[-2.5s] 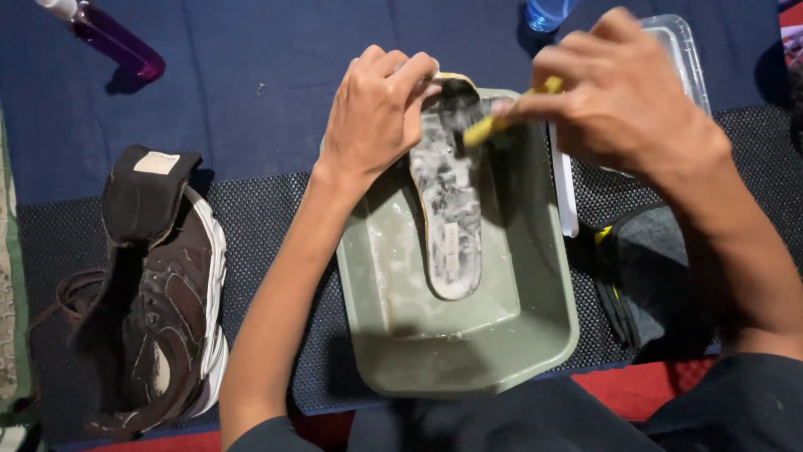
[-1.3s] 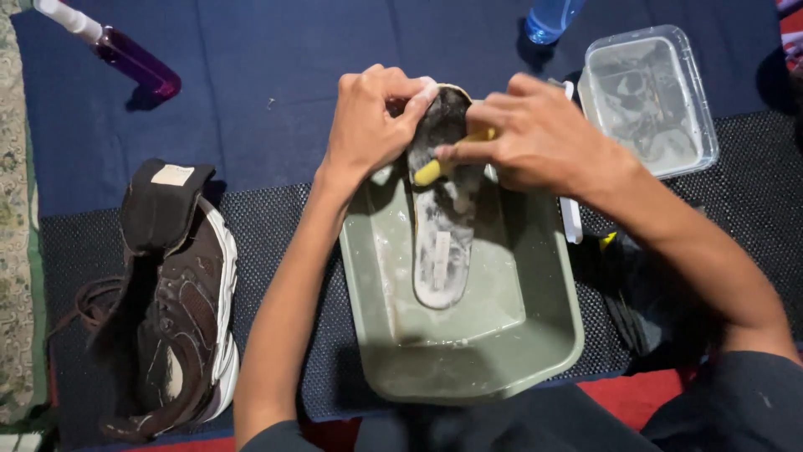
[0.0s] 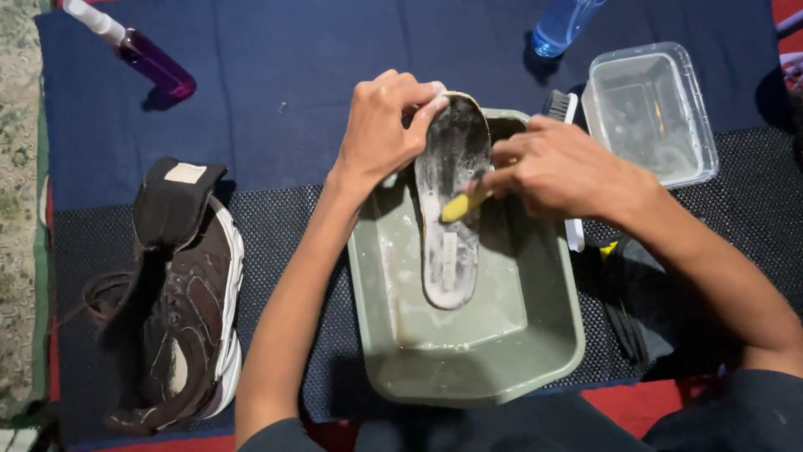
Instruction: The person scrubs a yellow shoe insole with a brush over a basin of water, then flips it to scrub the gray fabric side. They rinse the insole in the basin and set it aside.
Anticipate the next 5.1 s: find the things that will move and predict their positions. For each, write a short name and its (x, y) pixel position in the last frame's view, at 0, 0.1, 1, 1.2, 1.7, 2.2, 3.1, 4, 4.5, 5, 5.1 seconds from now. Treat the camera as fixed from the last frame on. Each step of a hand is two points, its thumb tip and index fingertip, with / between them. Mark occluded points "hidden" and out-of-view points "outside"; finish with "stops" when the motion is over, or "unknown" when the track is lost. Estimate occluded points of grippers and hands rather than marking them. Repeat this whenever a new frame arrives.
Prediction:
yellow scrubbing brush: (484, 188) (494, 150) (510, 141) (498, 150) (637, 108) (707, 139) (542, 135) (488, 177) (475, 186) (459, 187) (460, 182)
left hand: (440, 99)/(440, 105) (439, 100)/(438, 109) (440, 97)/(442, 100) (442, 96)/(444, 99) (445, 98)/(445, 98) (438, 102)/(448, 95) (467, 131)/(444, 98) (452, 118)/(438, 94) (450, 119)/(438, 96) (443, 118)/(434, 95) (450, 119)/(437, 96)
right hand: (509, 187)/(475, 185) (523, 141)/(488, 154) (552, 129)/(492, 138) (516, 152)/(479, 147) (669, 118)/(630, 89) (720, 153)/(700, 126) (558, 137)/(530, 124) (517, 180)/(478, 168) (501, 185)/(481, 186) (478, 182)/(437, 176) (492, 185)/(448, 175)

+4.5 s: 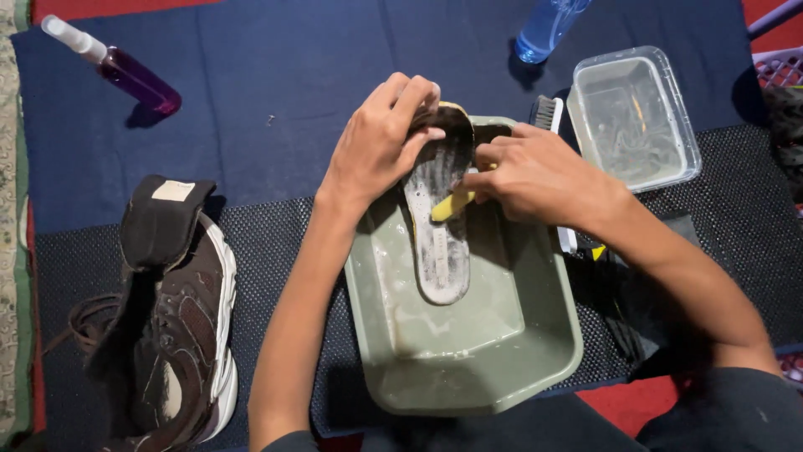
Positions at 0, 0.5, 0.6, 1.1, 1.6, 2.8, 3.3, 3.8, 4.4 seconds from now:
black and yellow shoe insole: (438, 201) (432, 199) (432, 204) (435, 197) (436, 194) (431, 187) (429, 186) (429, 184) (429, 179)
yellow scrubbing brush: (468, 192) (452, 193) (454, 189) (458, 207) (475, 199) (454, 203) (449, 194) (453, 249) (475, 229)
left hand: (441, 127)/(428, 105) (434, 126)/(424, 104) (441, 127)/(427, 105) (428, 118)/(423, 103) (417, 117)/(423, 107) (431, 114)/(426, 109) (437, 165)/(426, 110) (438, 156)/(426, 109) (411, 106)/(430, 104)
right hand: (494, 190)/(474, 192) (471, 188)/(430, 183) (486, 190)/(442, 182) (483, 199)/(441, 201) (494, 196)/(464, 188) (472, 202)/(448, 193) (476, 190)/(453, 185) (469, 248)/(435, 247) (507, 218)/(457, 212)

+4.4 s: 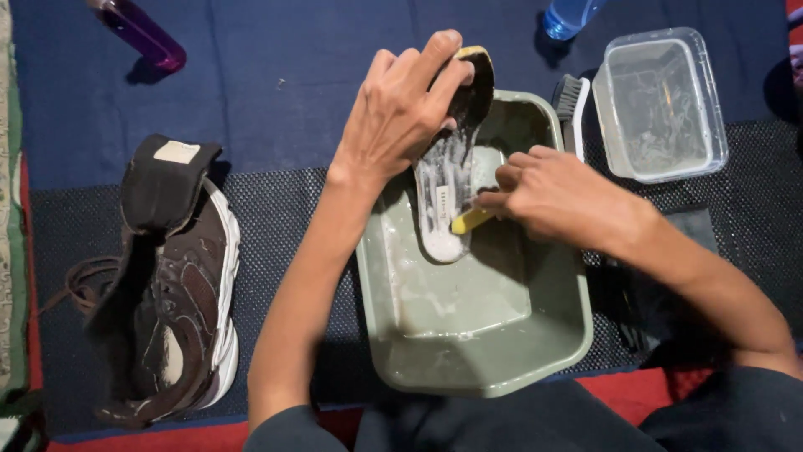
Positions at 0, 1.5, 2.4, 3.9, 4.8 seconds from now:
yellow scrubbing brush: (489, 210) (489, 225) (493, 208) (465, 153) (514, 146)
left hand: (436, 72)/(457, 71) (433, 77)/(455, 71) (431, 72)/(457, 73) (449, 63)/(459, 65) (467, 108)/(456, 60)
right hand: (524, 200)/(471, 192) (523, 217)/(508, 223) (539, 198)/(538, 187) (495, 150)/(444, 146) (541, 148)/(499, 139)

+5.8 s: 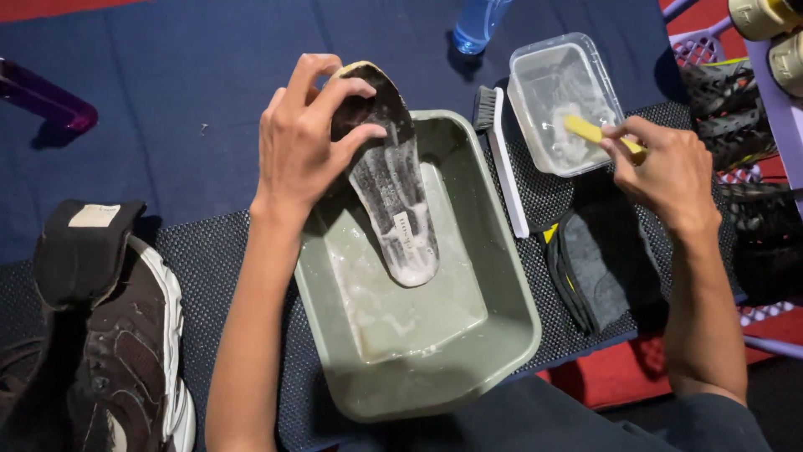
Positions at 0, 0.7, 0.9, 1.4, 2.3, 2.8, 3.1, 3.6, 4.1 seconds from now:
yellow scrubbing brush: (607, 139) (633, 127) (595, 160) (445, 159) (433, 148) (432, 183) (412, 150) (397, 171) (384, 166)
left hand: (393, 127)/(363, 93) (390, 128)/(363, 92) (382, 122)/(362, 93) (375, 119)/(360, 92) (379, 120)/(362, 94) (378, 122)/(365, 94) (349, 98)/(368, 91) (350, 104)/(364, 90) (349, 95)/(362, 87)
right hand: (606, 146)/(608, 137) (636, 135)/(625, 111) (598, 169)/(588, 145) (482, 167)/(433, 156) (457, 141)/(427, 139) (441, 178)/(409, 178) (436, 141)/(397, 140) (431, 159)/(382, 169) (396, 165)/(363, 165)

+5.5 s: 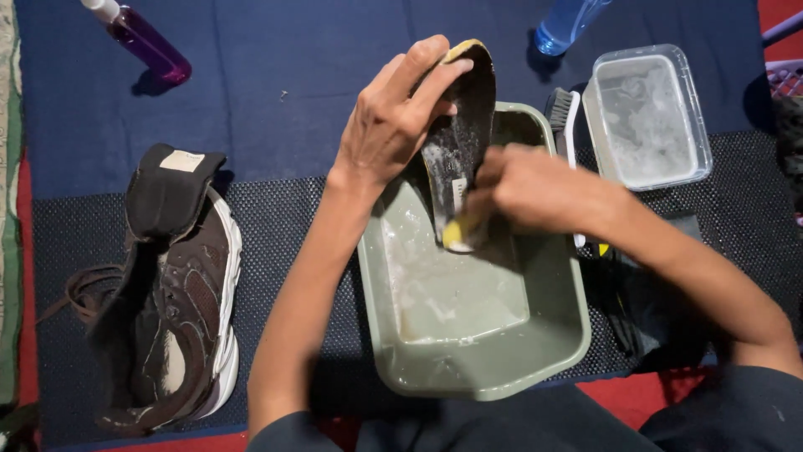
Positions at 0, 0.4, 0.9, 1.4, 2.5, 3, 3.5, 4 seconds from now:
black and yellow shoe insole: (458, 147) (463, 141) (459, 130) stops
yellow scrubbing brush: (482, 210) (490, 225) (492, 209) (479, 222) (498, 209) (468, 175) (482, 194) (499, 163)
left hand: (449, 85)/(461, 61) (464, 118)/(462, 45) (479, 169)/(449, 33) (482, 176)/(453, 32) (466, 163)/(456, 36) stops
right hand: (495, 213)/(458, 208) (510, 218)/(476, 220) (503, 215)/(477, 208) (496, 211)/(469, 219) (523, 206)/(515, 198) (498, 189)/(457, 171) (524, 194)/(486, 191) (515, 162)/(484, 153)

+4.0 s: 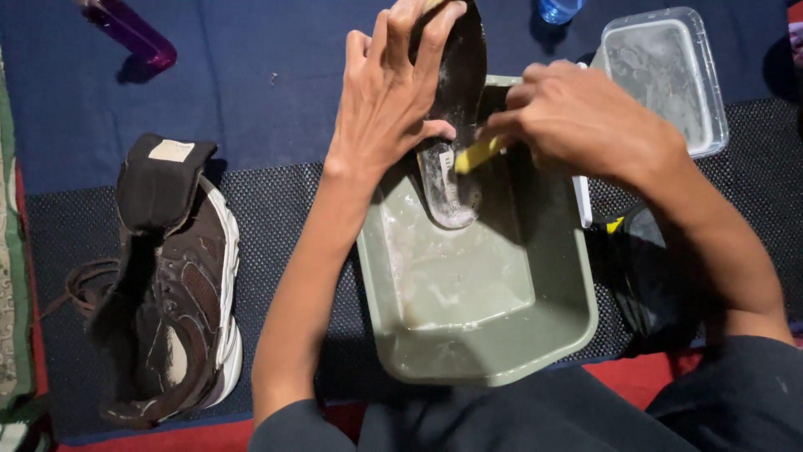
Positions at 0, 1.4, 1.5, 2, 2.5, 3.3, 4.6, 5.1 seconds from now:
black and yellow shoe insole: (455, 109) (455, 112) (453, 110) (456, 111) (455, 110) (474, 105) (405, 153) (392, 184)
yellow scrubbing brush: (501, 142) (481, 178) (482, 203) (575, 149) (714, 141) (691, 155) (688, 114) (688, 114)
left hand: (465, 147)/(450, 3) (460, 138)/(450, 6) (476, 148)/(450, 6) (463, 144)/(450, 10) (466, 144)/(451, 10) (430, 35)/outside (332, 120)/(310, 118) (298, 191)/(296, 207)
right hand: (518, 140)/(485, 132) (510, 170)/(462, 176) (511, 186)/(496, 195) (627, 140)/(546, 135) (727, 147)/(713, 131) (700, 161)/(696, 128) (496, 207)/(468, 144) (536, 190)/(480, 158)

